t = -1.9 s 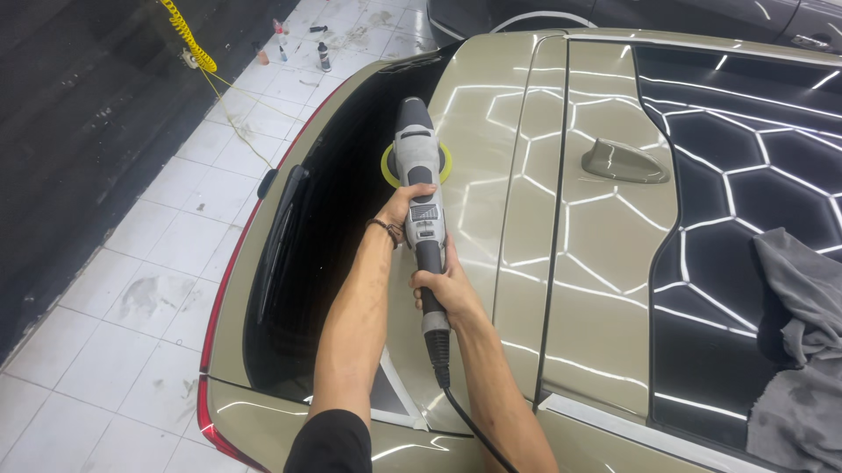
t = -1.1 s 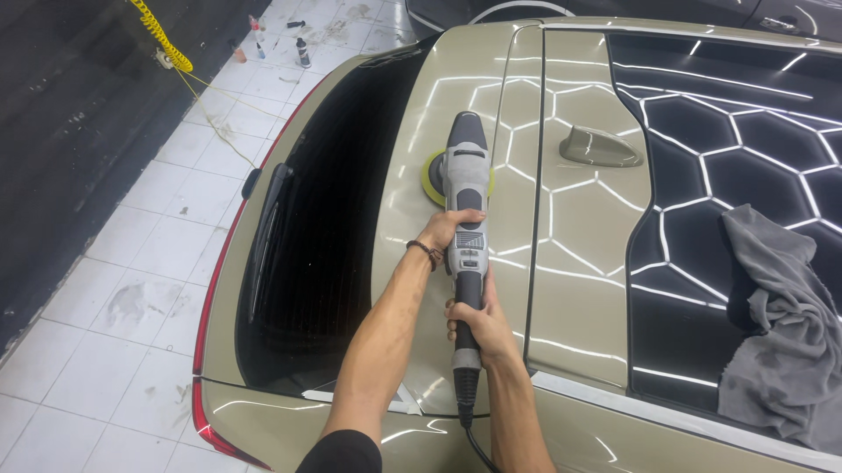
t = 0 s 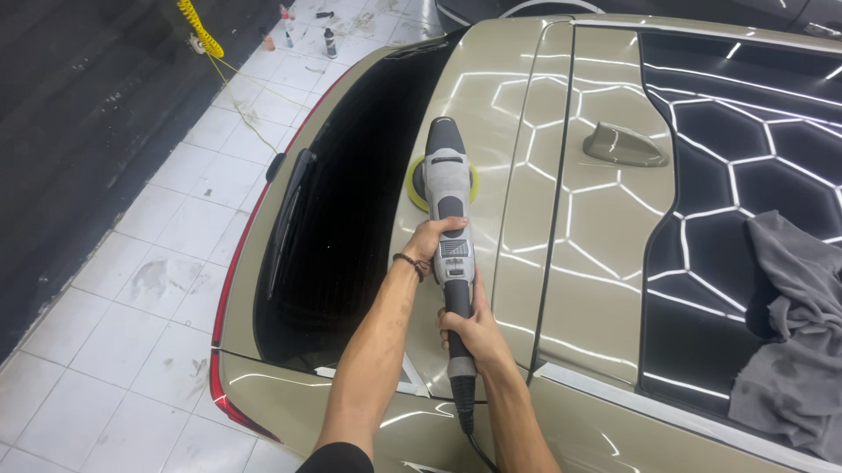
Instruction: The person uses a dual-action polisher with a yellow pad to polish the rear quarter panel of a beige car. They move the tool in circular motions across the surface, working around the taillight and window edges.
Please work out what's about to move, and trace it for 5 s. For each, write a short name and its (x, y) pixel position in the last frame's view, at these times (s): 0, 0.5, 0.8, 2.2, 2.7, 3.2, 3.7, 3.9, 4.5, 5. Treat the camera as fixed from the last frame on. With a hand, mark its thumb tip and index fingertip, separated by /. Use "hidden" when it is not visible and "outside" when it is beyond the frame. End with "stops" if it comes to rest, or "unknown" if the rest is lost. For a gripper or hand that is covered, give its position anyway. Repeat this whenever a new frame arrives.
grey dual-action polisher with yellow pad: (450, 221) (480, 229) (459, 232) (428, 258) (405, 277) (466, 294) (434, 307) (470, 307) (426, 315) (431, 334)
left hand: (469, 234)/(464, 231) (497, 242)/(492, 237) (476, 244)/(472, 240) (450, 269)/(445, 264) (427, 285)/(424, 292) (486, 312)/(480, 308) (456, 328)/(450, 325) (492, 330)/(482, 325) (449, 336)/(445, 339) (456, 359)/(450, 358)
right hand: (435, 331)/(468, 269) (459, 340)/(495, 279) (444, 346)/(477, 282) (422, 384)/(454, 311) (414, 406)/(438, 323) (457, 435)/(487, 350) (446, 456)/(471, 364) (471, 458)/(502, 369) (443, 465)/(470, 373) outside/(479, 394)

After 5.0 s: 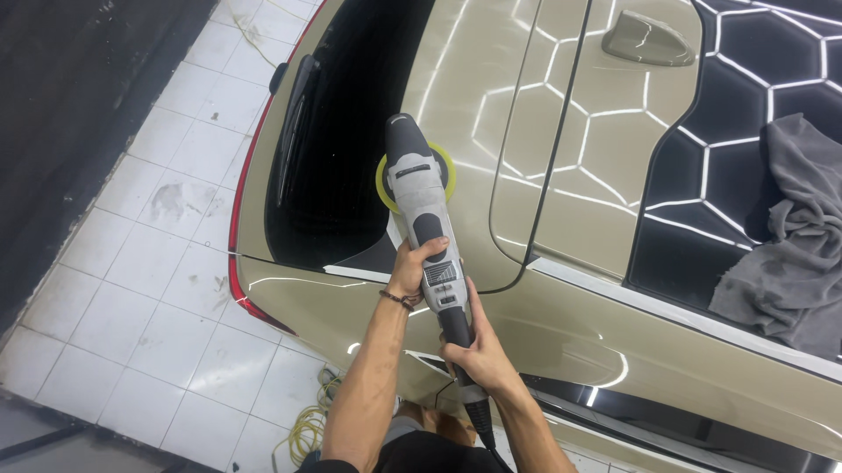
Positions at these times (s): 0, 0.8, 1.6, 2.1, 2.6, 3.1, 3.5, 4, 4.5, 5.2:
grey dual-action polisher with yellow pad: (426, 225) (468, 233) (407, 245) (456, 255) (414, 253) (465, 260) (425, 252) (459, 262) (415, 252) (429, 230)
left hand: (450, 249)/(445, 250) (489, 264)/(481, 262) (435, 271)/(432, 274) (480, 295)/(473, 290) (440, 291)/(438, 289) (485, 310)/(478, 300) (448, 297)/(448, 298) (482, 316)/(480, 308) (439, 297)/(443, 293) (457, 273)/(442, 264)
right hand: (445, 359)/(470, 281) (470, 376)/(505, 298) (437, 381)/(455, 300) (465, 403)/(496, 327) (439, 397)/(465, 321) (458, 414)/(500, 343) (437, 399)/(468, 327) (452, 414)/(497, 348) (438, 398)/(463, 323) (434, 385)/(461, 311)

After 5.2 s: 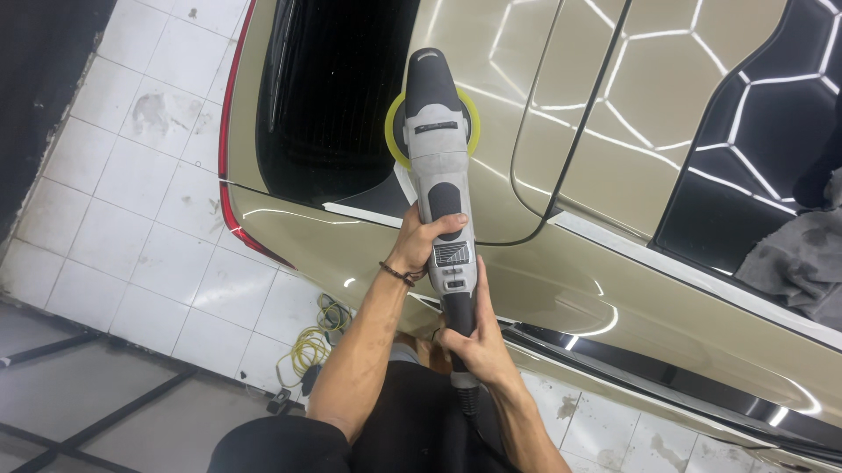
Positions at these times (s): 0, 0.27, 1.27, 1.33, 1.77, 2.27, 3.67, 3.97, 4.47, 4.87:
grey dual-action polisher with yellow pad: (442, 176) (461, 175) (423, 167) (417, 167) (411, 171) (472, 165) (444, 131) (475, 124) (493, 115) (461, 95)
left hand: (472, 227)/(454, 215) (485, 227)/(474, 221) (461, 218)/(448, 209) (458, 219)/(445, 209) (452, 218)/(439, 206) (496, 215)/(489, 205) (482, 175)/(469, 168) (507, 171)/(493, 163) (523, 163)/(507, 155) (490, 144)/(481, 137)
right hand: (439, 343)/(471, 266) (454, 342)/(495, 265) (438, 327)/(466, 252) (435, 326)/(461, 252) (433, 330)/(458, 251) (467, 329)/(513, 253) (453, 297)/(485, 216) (469, 294)/(508, 211) (478, 284)/(522, 207) (455, 265)/(492, 184)

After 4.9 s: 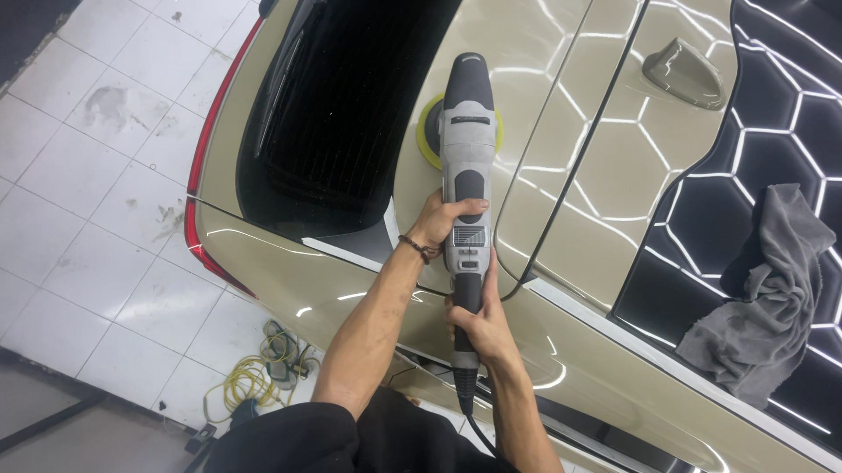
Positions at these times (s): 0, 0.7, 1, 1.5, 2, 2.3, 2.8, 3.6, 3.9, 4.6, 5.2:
grey dual-action polisher with yellow pad: (468, 166) (465, 157) (508, 150) (483, 128) (437, 131) (468, 157) (505, 191) (426, 196) (475, 220) (414, 230) (504, 279)
left hand: (489, 213)/(478, 202) (480, 203)/(469, 193) (515, 198)/(502, 190) (493, 172)/(479, 168) (457, 176)/(444, 171) (476, 204)/(464, 196) (510, 238)/(498, 227) (458, 243)/(442, 230) (490, 272)/(475, 256) (447, 284)/(434, 271) (521, 346)/(510, 325)
right hand: (447, 324)/(487, 249) (446, 314)/(484, 240) (469, 303)/(515, 237) (447, 279)/(490, 219) (422, 289)/(457, 220) (440, 313)/(480, 244) (457, 346)/(505, 278) (418, 353)/(449, 277) (442, 378)/(482, 308) (414, 391)/(443, 315) (462, 436)/(511, 372)

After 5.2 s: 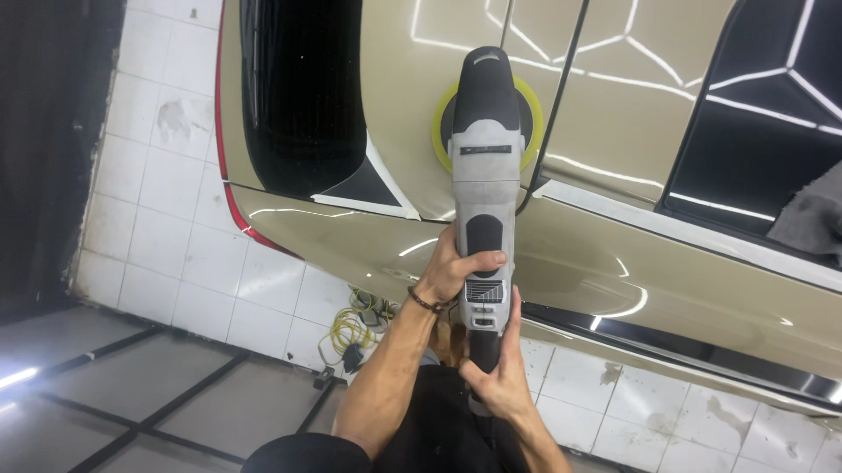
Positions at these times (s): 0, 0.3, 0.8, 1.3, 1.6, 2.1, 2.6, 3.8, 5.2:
grey dual-action polisher with yellow pad: (485, 189) (413, 186) (368, 204) (346, 228) (370, 220) (360, 237) (347, 244) (365, 256) (379, 245)
left hand: (506, 263)/(500, 242) (445, 256)/(452, 241) (397, 269)/(413, 252) (375, 290)/(390, 264) (395, 289)/(404, 274) (389, 301)/(402, 276) (377, 300)/(389, 278) (392, 313)/(401, 291) (415, 311)/(425, 287)
right hand: (465, 366)/(519, 293) (440, 359)/(468, 279) (406, 349)/(426, 279) (384, 360)/(404, 303) (382, 352)/(418, 301) (383, 357)/(417, 314) (377, 352)/(406, 311) (378, 345)/(412, 314) (393, 360)/(428, 319)

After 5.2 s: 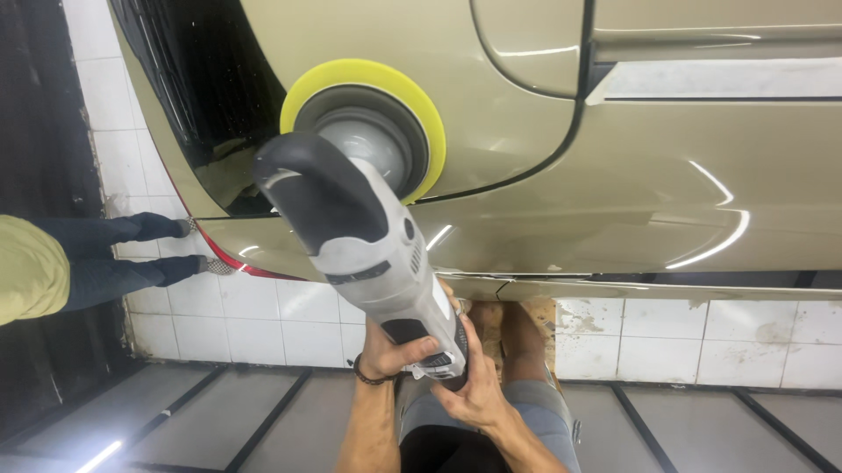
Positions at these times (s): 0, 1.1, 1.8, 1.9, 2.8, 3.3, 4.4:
grey dual-action polisher with yellow pad: (367, 250) (383, 231) (423, 201) (409, 211) (433, 217) (395, 238) (419, 240)
left hand: (438, 349)/(444, 301) (478, 362)/(484, 321) (509, 352)/(515, 307) (498, 357)/(500, 300) (509, 353)/(513, 312) (458, 355)/(467, 313) (466, 350)/(469, 310)
right hand: (438, 388)/(469, 323) (468, 440)/(497, 345) (472, 426)/(514, 336) (469, 416)/(507, 333) (463, 385)/(508, 327) (432, 374)/(478, 328) (440, 357)/(486, 327)

